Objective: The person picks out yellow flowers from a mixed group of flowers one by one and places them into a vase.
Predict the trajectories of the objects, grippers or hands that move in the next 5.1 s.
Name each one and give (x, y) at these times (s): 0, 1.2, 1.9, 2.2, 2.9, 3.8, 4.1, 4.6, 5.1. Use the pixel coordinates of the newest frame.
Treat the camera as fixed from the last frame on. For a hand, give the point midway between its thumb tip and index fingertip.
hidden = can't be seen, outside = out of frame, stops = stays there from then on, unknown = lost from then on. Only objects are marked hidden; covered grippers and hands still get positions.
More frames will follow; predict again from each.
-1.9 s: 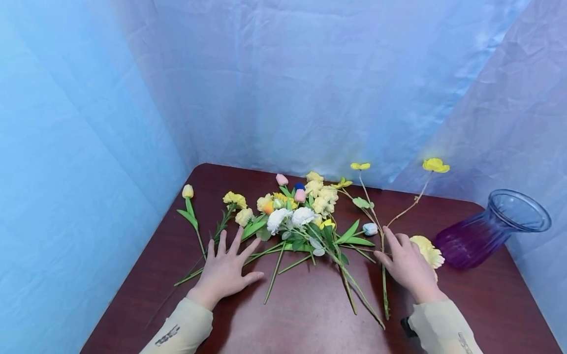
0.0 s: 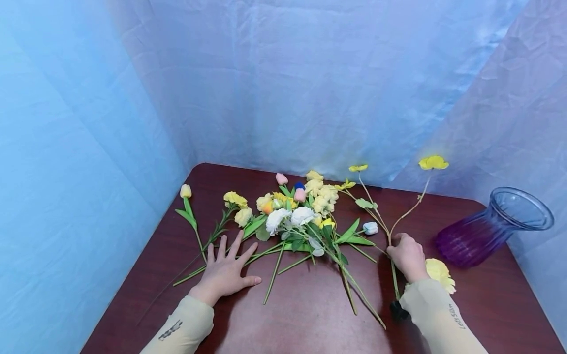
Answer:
yellow poppy branch with three blooms: (387, 214) (401, 193) (430, 183) (422, 174) (394, 159) (429, 148) (467, 138) (484, 129) (495, 123)
right hand: (393, 245) (401, 232) (429, 227) (431, 216) (421, 198) (482, 170) (501, 165) (511, 156) (521, 156)

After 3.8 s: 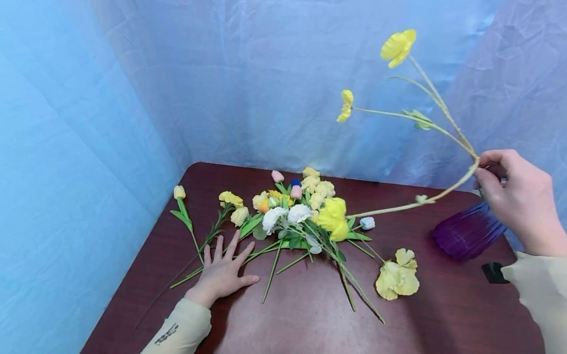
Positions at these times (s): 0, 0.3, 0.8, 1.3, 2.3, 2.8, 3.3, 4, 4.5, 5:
yellow poppy branch with three blooms: (425, 143) (462, 131) (477, 122) (486, 115) (514, 149) (519, 140) (516, 140) (496, 144) stops
right hand: (480, 164) (498, 159) (509, 149) (519, 149) (530, 185) (525, 189) (520, 197) (519, 191) (421, 207) (380, 236)

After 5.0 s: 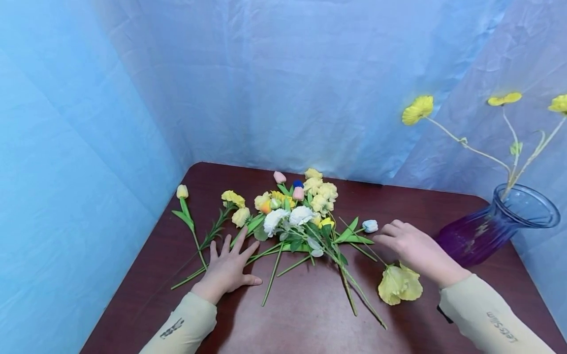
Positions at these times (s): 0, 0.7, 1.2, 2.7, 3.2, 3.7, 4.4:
large pale yellow flower: (400, 282) (398, 284) (400, 283) (437, 172) (488, 162) (538, 152) (528, 189)
right hand: (383, 240) (376, 255) (383, 256) (455, 178) unknown

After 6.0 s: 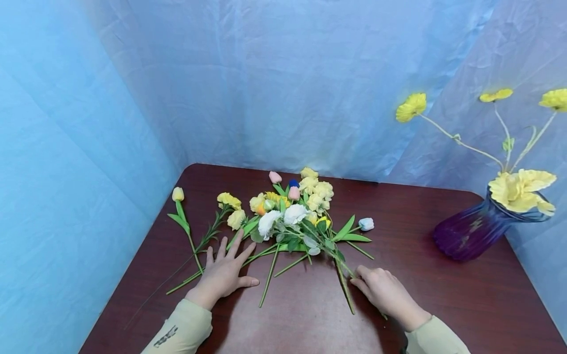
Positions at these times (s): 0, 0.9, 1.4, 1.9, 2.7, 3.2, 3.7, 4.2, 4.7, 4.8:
white flower stem: (299, 232) (382, 198) (400, 209) (402, 219) stops
light blue tulip: (346, 233) (346, 233) (346, 233) (346, 233) (346, 233) (346, 233) (339, 231) (376, 220) (397, 218) (405, 219)
right hand: (356, 281) (403, 262) (415, 273) (417, 279) (362, 251) (321, 255) (336, 255) (377, 244) (405, 246) (408, 248)

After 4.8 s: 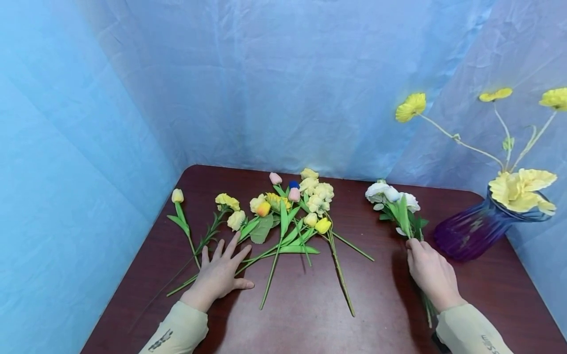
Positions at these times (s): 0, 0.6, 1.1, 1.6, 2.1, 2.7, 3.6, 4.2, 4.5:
right hand: (409, 248) (410, 252) (387, 241) (346, 243) (335, 253) (346, 242) (350, 240) (352, 244) (352, 245)

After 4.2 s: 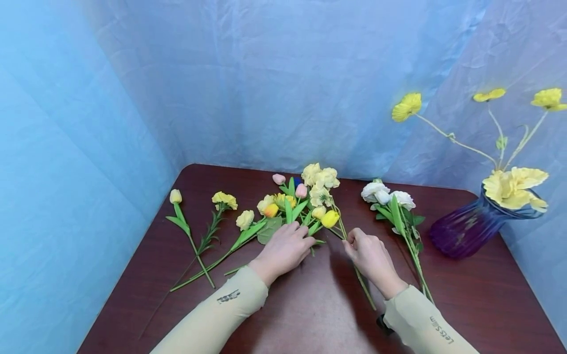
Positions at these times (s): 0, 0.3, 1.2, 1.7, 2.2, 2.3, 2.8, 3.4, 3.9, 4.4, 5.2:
pale yellow multi-bloom spray: (321, 195) (321, 195) (324, 197) (325, 197) (332, 196) (334, 194) (334, 192) (342, 191) (348, 180) (352, 174) (366, 166)
bunch of pink and cream tulips: (293, 211) (294, 211) (289, 219) (289, 219) (285, 212) (282, 209) (269, 198) (251, 201) (259, 210) stops
left hand: (313, 245) (308, 245) (271, 256) (267, 257) (266, 244) (263, 241) (252, 231) (235, 233) (252, 238) (248, 251) (244, 246)
right hand: (349, 243) (350, 243) (351, 245) (352, 246) (359, 244) (361, 244) (370, 239) (377, 240) (381, 232) (390, 224) (403, 220)

